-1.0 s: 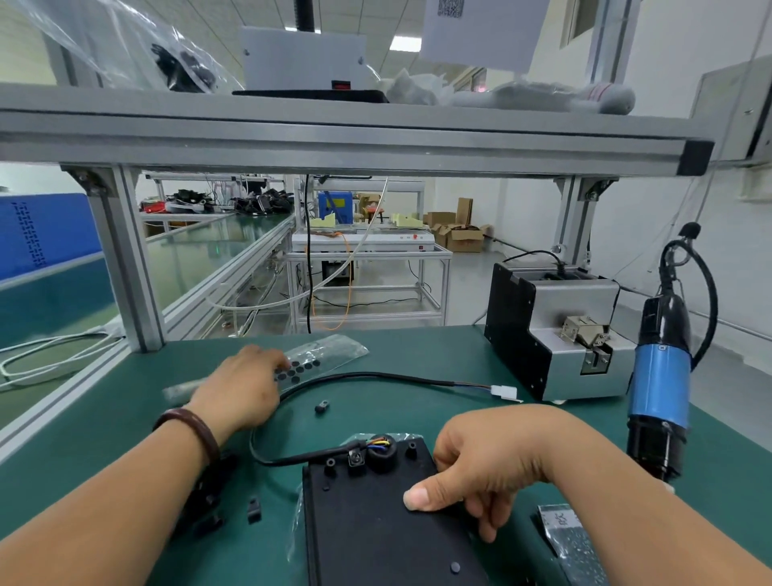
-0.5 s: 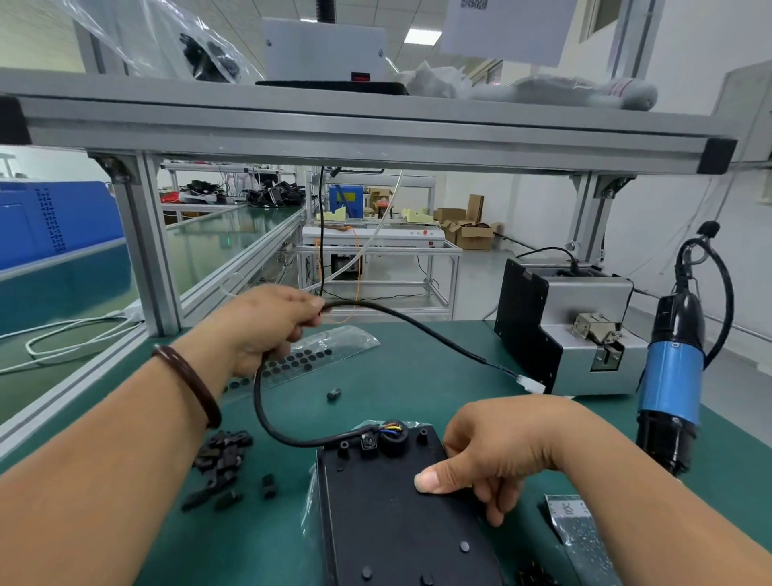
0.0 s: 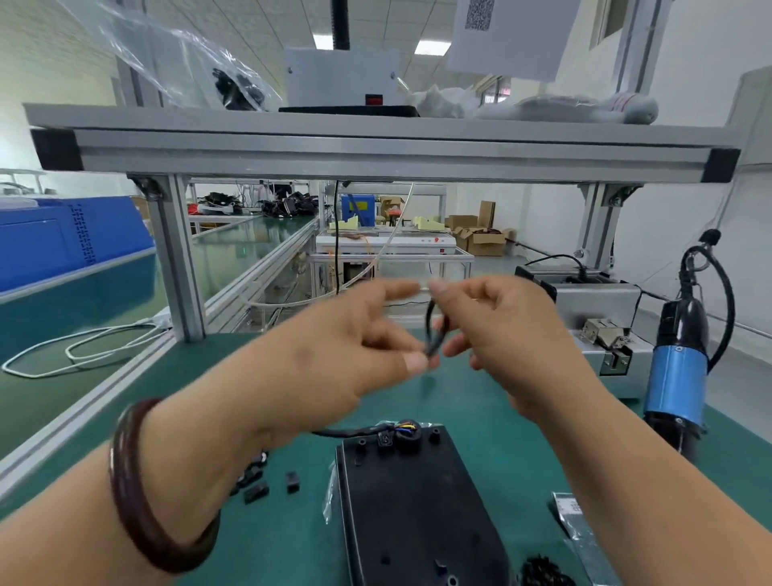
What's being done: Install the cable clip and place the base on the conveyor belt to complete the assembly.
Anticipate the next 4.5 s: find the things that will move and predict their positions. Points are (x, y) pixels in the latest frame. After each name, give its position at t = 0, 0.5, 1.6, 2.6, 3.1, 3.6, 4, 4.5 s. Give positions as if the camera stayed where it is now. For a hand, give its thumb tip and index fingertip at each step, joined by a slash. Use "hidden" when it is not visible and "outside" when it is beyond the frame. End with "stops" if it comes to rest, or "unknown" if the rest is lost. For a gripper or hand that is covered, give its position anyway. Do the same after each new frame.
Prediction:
black oval plastic base: (416, 514) (416, 514) (432, 526) (402, 488) (377, 430) (286, 397) outside outside
black cable with white connector: (431, 320) (444, 294) (424, 528) (398, 493) (371, 436) (273, 405) outside outside
left hand: (437, 357)/(439, 275) (383, 338)/(397, 317) (353, 476)/(302, 432) (341, 454)/(310, 431) (330, 416)/(336, 385) (204, 371)/(177, 349) outside outside
right hand: (431, 276)/(436, 298) (472, 306)/(445, 288) (450, 443)/(399, 415) (440, 440)/(425, 459) (416, 380)/(400, 418) (312, 367)/(297, 402) (54, 365)/outside outside

